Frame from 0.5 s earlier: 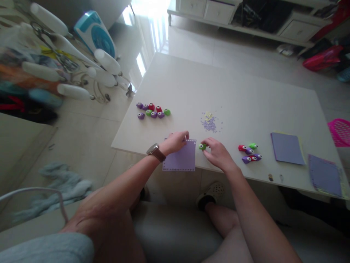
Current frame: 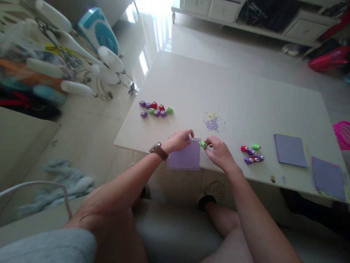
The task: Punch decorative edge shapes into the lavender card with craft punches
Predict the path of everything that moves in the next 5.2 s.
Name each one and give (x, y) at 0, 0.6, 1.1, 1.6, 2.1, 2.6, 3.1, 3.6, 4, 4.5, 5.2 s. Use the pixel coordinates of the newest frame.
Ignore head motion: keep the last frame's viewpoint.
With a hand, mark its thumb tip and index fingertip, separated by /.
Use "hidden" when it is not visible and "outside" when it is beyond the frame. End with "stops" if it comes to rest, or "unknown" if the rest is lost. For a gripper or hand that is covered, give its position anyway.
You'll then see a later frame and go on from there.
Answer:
green craft punch: (204, 145) (204, 145) (202, 145) (200, 148) (199, 149) (199, 150) (199, 149) (198, 149) (198, 150) (199, 150) (205, 149)
left hand: (189, 142)/(193, 139) (189, 142)/(193, 138) (190, 142)/(193, 138) (190, 145)/(194, 141) (190, 147)/(194, 141) (191, 148)/(193, 148) (190, 148)/(193, 148) (197, 145)/(192, 148) (200, 147)/(191, 148) (199, 147)/(191, 145) (191, 152)/(191, 147)
right hand: (207, 148)/(205, 146) (207, 148)/(205, 147) (206, 149)/(204, 148) (203, 150)/(199, 149) (202, 151)/(198, 150) (204, 151)/(200, 152) (203, 150)/(199, 151) (200, 148)/(201, 146) (200, 148)/(203, 151) (197, 148)/(202, 151) (205, 151)/(200, 148)

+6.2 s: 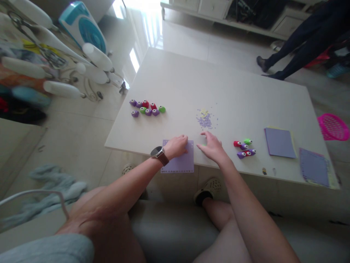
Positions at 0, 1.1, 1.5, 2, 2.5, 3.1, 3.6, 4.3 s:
purple craft punch: (155, 112) (155, 112) (156, 112) (167, 123) (195, 142) (201, 144) stops
left hand: (186, 151)/(186, 145) (185, 143)/(185, 140) (162, 125)/(161, 112) (166, 126)/(169, 124) (195, 148)/(197, 138) (180, 146)/(183, 137) (180, 147)/(183, 139) (186, 140)/(186, 144)
right hand: (200, 145)/(200, 137) (224, 142)/(226, 148) (214, 142)/(216, 144) (211, 142)/(211, 143) (195, 147)/(191, 142) (203, 147)/(198, 146) stops

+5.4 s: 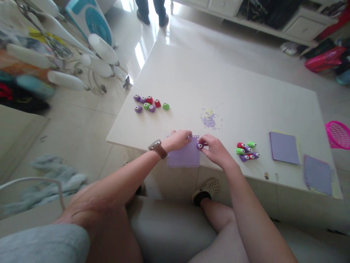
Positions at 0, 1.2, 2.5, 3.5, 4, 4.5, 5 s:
purple craft punch: (200, 146) (198, 150) (197, 150) (201, 150) (204, 147) (208, 149) (210, 152)
left hand: (190, 139)/(190, 141) (190, 146)/(190, 146) (190, 144)/(190, 146) (196, 144)/(190, 146) (191, 144)/(190, 145) stops
right hand: (202, 148)/(199, 147) (198, 152)/(200, 151) (197, 150)/(198, 151) (201, 150)/(205, 152) (206, 150)/(202, 148) (206, 153)/(201, 151) (210, 143)/(207, 136)

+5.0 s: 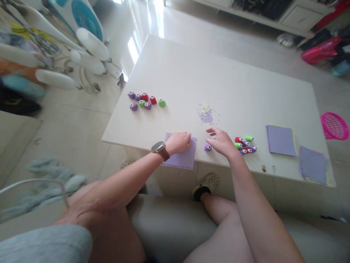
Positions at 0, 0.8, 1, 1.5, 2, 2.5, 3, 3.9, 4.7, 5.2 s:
purple craft punch: (208, 148) (229, 145) stops
left hand: (189, 141)/(188, 142) (189, 142)/(188, 142) (188, 140)/(188, 140) (202, 151)/(203, 151) (157, 215)/(162, 203) (136, 226)/(139, 202) (133, 208)/(126, 208) (113, 253)/(137, 231) (101, 221)/(120, 208) (106, 228)/(112, 218)
right hand: (208, 139)/(205, 132) (232, 145)/(226, 143) (227, 141)/(223, 140) (215, 148)/(214, 151) (227, 229)/(223, 208) (216, 250)/(232, 231) (230, 236)/(241, 213) (140, 190)/(145, 192) (151, 181)/(156, 179) (160, 178)/(164, 183)

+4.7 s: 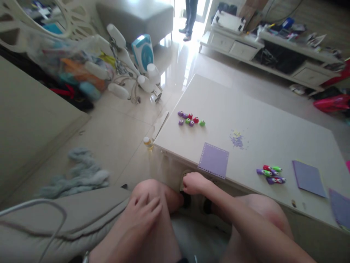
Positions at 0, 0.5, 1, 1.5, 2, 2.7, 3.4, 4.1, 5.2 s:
purple craft punch: (191, 123) (191, 123) (191, 123) (192, 131) (214, 141) (243, 152) (236, 157) (234, 164) (229, 163)
left hand: (148, 214)/(161, 207) (175, 214)/(170, 209) (171, 206)/(170, 207) (169, 208)/(170, 209) unknown
right hand: (184, 188)/(186, 188) (199, 186)/(201, 192) (195, 142)/(193, 138) (193, 135)/(190, 130) (213, 142)/(213, 140) (240, 154)/(239, 151) (233, 158)/(232, 157) (233, 166)/(230, 164) (230, 165)/(225, 163)

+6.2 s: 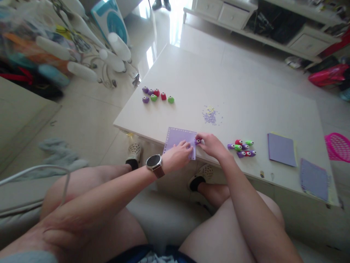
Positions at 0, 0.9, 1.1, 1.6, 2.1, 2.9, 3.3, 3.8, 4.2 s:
purple craft punch: (198, 142) (198, 142) (197, 141) (197, 141) (197, 141) (202, 140) (207, 141) stops
left hand: (188, 159)/(193, 153) (183, 153)/(190, 147) (183, 152)/(190, 147) (183, 149)/(197, 140) (182, 150)/(197, 140) (184, 151)/(190, 147) stops
right hand: (199, 143)/(195, 143) (197, 142)/(198, 141) (196, 141)/(197, 140) (196, 141)/(200, 142) (195, 141)/(199, 141) (205, 143)/(200, 141) (208, 145)/(201, 140) (205, 145)/(197, 143) (206, 142)/(197, 138)

